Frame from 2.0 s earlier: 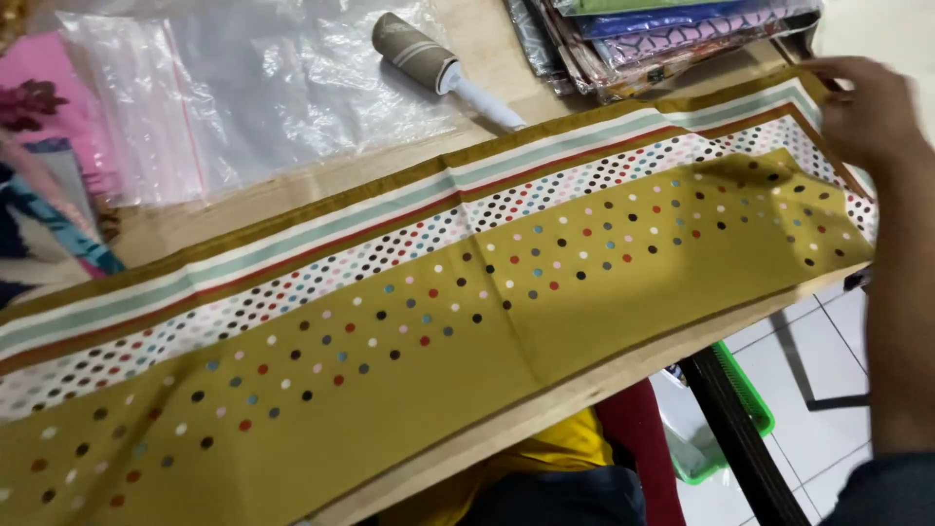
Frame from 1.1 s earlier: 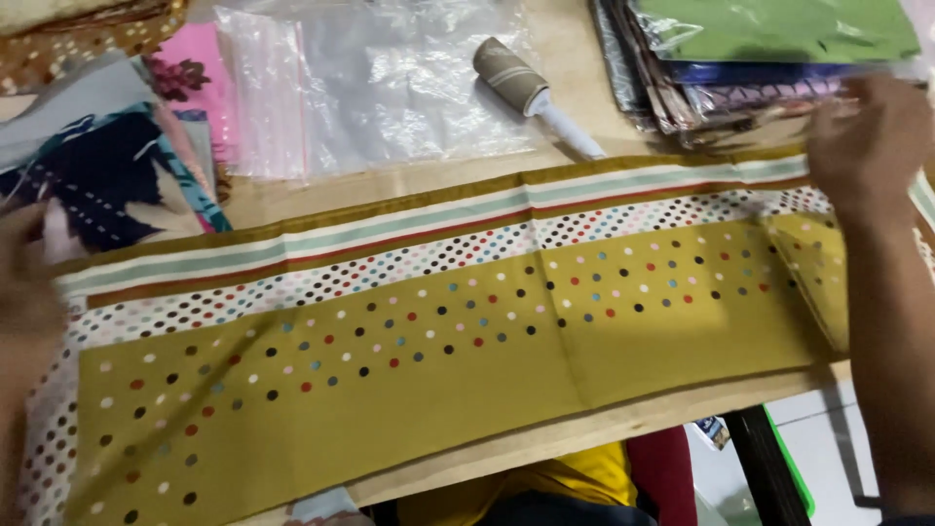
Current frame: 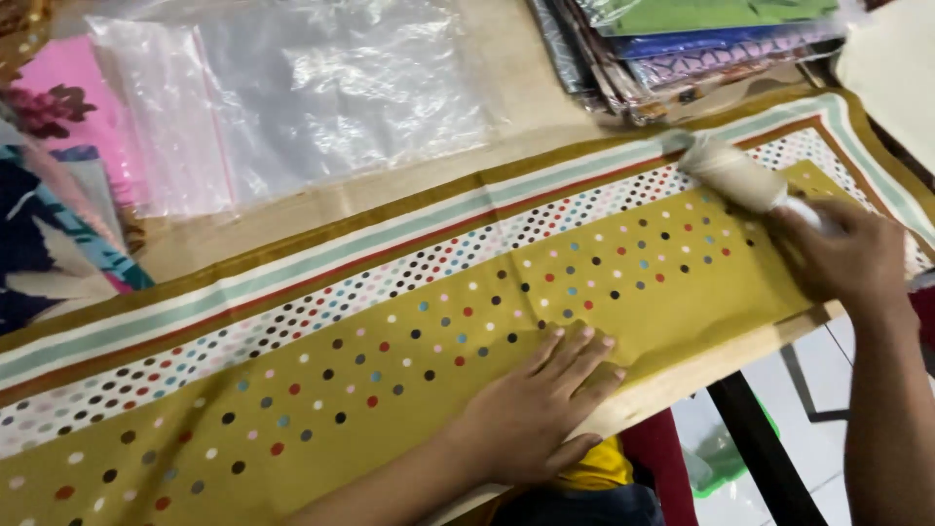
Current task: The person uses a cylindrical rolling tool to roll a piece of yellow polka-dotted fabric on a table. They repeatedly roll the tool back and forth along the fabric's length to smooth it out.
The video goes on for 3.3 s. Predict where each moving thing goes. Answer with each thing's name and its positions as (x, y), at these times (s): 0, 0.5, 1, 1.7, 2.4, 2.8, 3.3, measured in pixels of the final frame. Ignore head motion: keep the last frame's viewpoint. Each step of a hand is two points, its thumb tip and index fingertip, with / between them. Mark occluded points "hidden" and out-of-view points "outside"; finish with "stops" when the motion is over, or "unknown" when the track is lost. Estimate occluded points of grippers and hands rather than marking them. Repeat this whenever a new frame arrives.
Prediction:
lint roller with white handle: (760, 188) (914, 89) (863, 74) (830, 98) (662, 131) (703, 128) (515, 277)
yellow polka-dotted fabric: (489, 300) (502, 299) (502, 298) (507, 291) (511, 321) stops
left hand: (597, 439)/(614, 369) (490, 278)/(498, 206) (438, 258)/(415, 198) (417, 214)/(415, 190) (432, 217)/(433, 201) (444, 216)/(438, 162) (596, 515)/(625, 462)
right hand: (777, 219)/(815, 217) (863, 122)/(876, 123) (824, 129)/(860, 131) (829, 120)/(837, 111) (693, 155)/(683, 137) (706, 164)/(713, 146) (558, 258)/(557, 245)

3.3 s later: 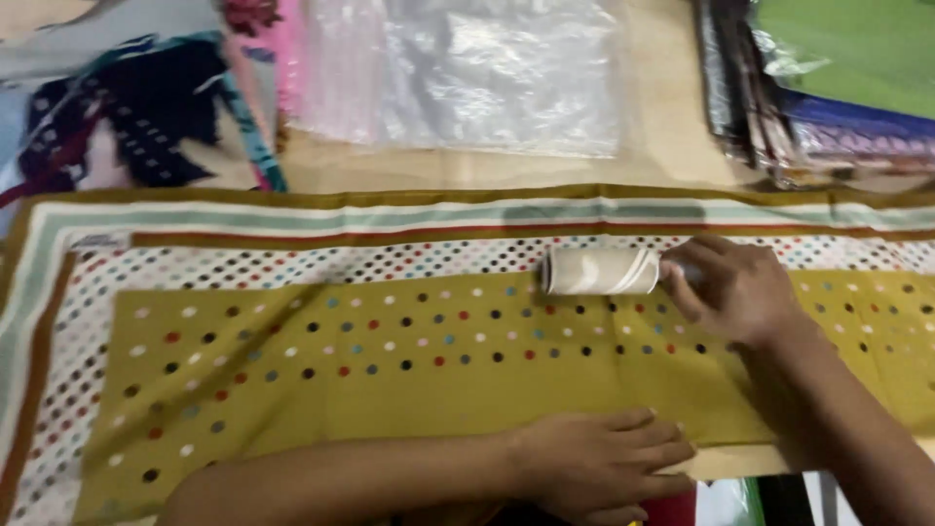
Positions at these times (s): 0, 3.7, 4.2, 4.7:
lint roller with white handle: (628, 272) (458, 290) (462, 249) (468, 309)
right hand: (674, 267)/(674, 256) (504, 288)/(506, 252) (506, 278)/(518, 253) (506, 301)/(514, 272)

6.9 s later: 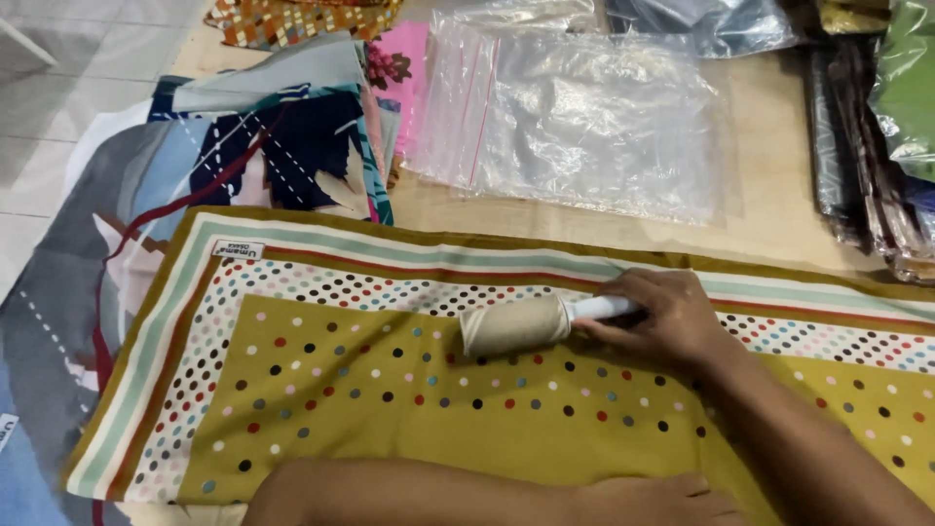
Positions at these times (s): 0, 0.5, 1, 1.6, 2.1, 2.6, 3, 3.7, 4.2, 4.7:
lint roller with white handle: (544, 317) (545, 291) (541, 314) (546, 307) (546, 305) (541, 299) (543, 291) (549, 291) (556, 309) (550, 294)
right hand: (580, 322)/(594, 294) (585, 312)/(602, 285) (584, 316)/(594, 293) (584, 315)/(599, 289) (587, 316)/(603, 290) (583, 315)/(600, 287) (585, 310)/(597, 281) (590, 304)/(610, 279) (595, 311)/(609, 288) (587, 307)/(606, 290)

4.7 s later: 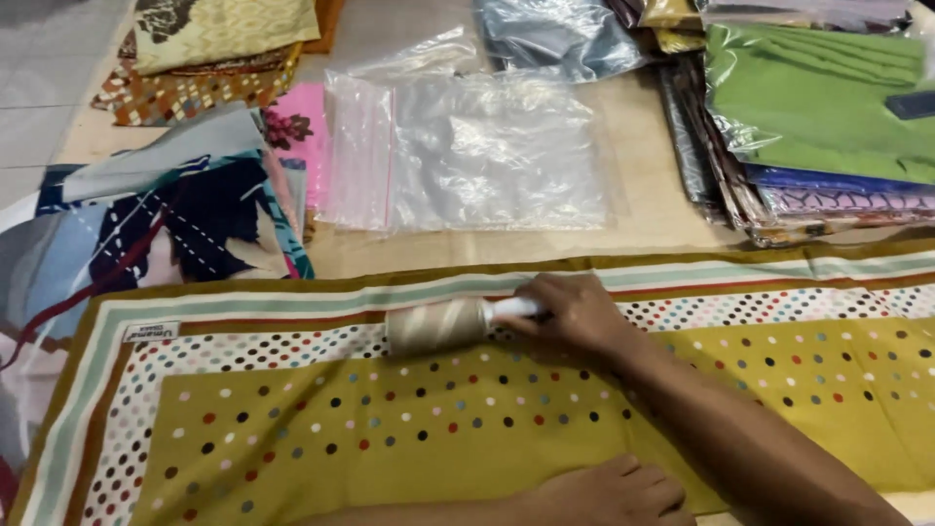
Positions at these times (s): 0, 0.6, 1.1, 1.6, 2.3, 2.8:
lint roller with white handle: (463, 319) (471, 315) (485, 265) (488, 266) (488, 273) (509, 224)
yellow polka-dotted fabric: (611, 387) (611, 387) (611, 387) (606, 381) (602, 393) (604, 406)
right hand: (500, 325)/(515, 305) (509, 323)/(522, 300) (528, 294)/(539, 267) (526, 286)/(543, 267) (525, 290)/(543, 265) (546, 277)/(531, 281)

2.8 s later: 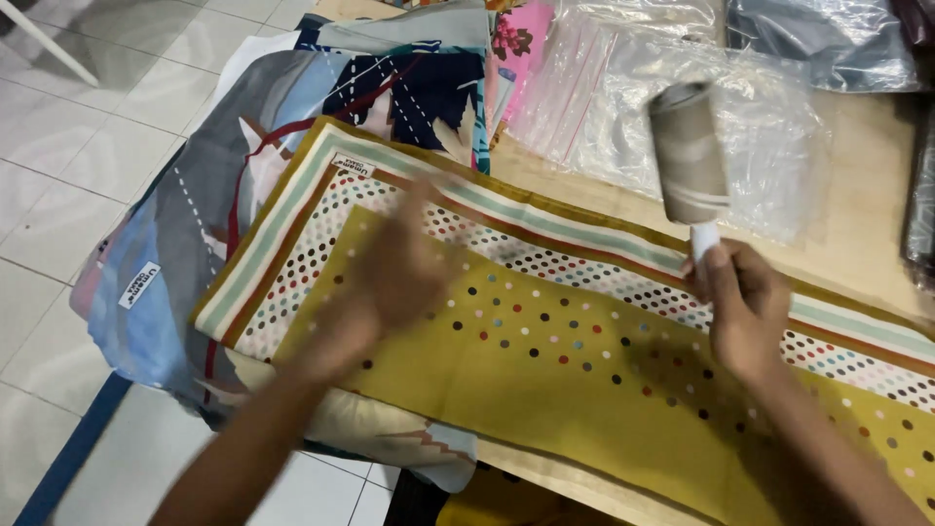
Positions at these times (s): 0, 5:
lint roller with white handle: (695, 190) (295, 319)
left hand: (467, 235)/(464, 185) (294, 363)/(267, 358)
right hand: (713, 256)/(690, 256) (688, 268)/(670, 282)

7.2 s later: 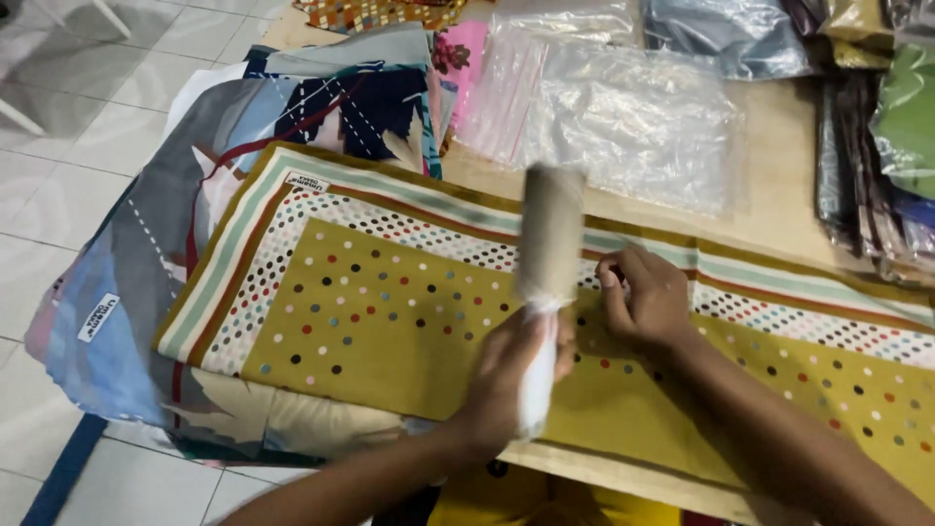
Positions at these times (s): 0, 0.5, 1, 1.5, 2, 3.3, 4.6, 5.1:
lint roller with white handle: (546, 278) (625, 207) (599, 200) (519, 288) (559, 243) (667, 199) (732, 232) (722, 299)
left hand: (540, 321)/(567, 326) (665, 222)/(663, 254) (695, 422)/(703, 408) (698, 475)/(715, 469) (693, 485)/(685, 485) (700, 466)/(697, 458) (713, 461)/(706, 449) (710, 462)/(705, 447)
right hand: (607, 269)/(600, 272) (706, 230)/(653, 248) (642, 242)/(632, 277) (568, 303)/(575, 276) (608, 263)/(622, 243) (754, 201)/(741, 242) (837, 230)/(816, 278) (821, 252)/(795, 277)

